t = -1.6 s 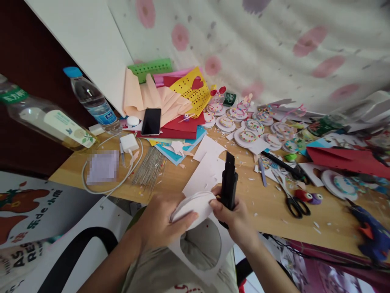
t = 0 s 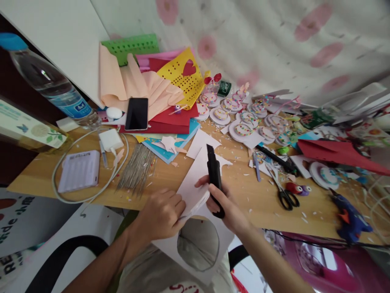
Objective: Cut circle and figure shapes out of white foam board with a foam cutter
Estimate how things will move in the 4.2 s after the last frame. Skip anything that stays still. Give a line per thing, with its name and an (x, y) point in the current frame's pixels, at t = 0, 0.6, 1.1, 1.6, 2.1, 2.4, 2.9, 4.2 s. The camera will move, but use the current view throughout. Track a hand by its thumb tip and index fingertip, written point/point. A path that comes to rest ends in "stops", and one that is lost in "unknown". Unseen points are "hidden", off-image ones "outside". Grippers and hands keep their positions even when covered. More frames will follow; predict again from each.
black utility knife: (215, 179) (220, 185) (218, 212) (238, 191) (220, 221) (222, 216) (222, 218) (226, 208)
white foam circle: (194, 203) (189, 197) (189, 204) (186, 206) (188, 205) (190, 203) (188, 205) (179, 209)
left hand: (188, 209)/(178, 214) (186, 202)/(183, 208) (185, 207)/(182, 214) (185, 209)/(182, 217) (182, 211)/(181, 214) (185, 207)/(183, 213) (185, 208)/(181, 215) (177, 213)/(177, 220)
right hand: (210, 184)/(202, 182) (219, 192)/(214, 189) (222, 223)/(218, 205) (239, 201)/(240, 188) (224, 232)/(221, 210) (226, 221)/(224, 202) (227, 229)/(221, 209) (226, 214)/(222, 202)

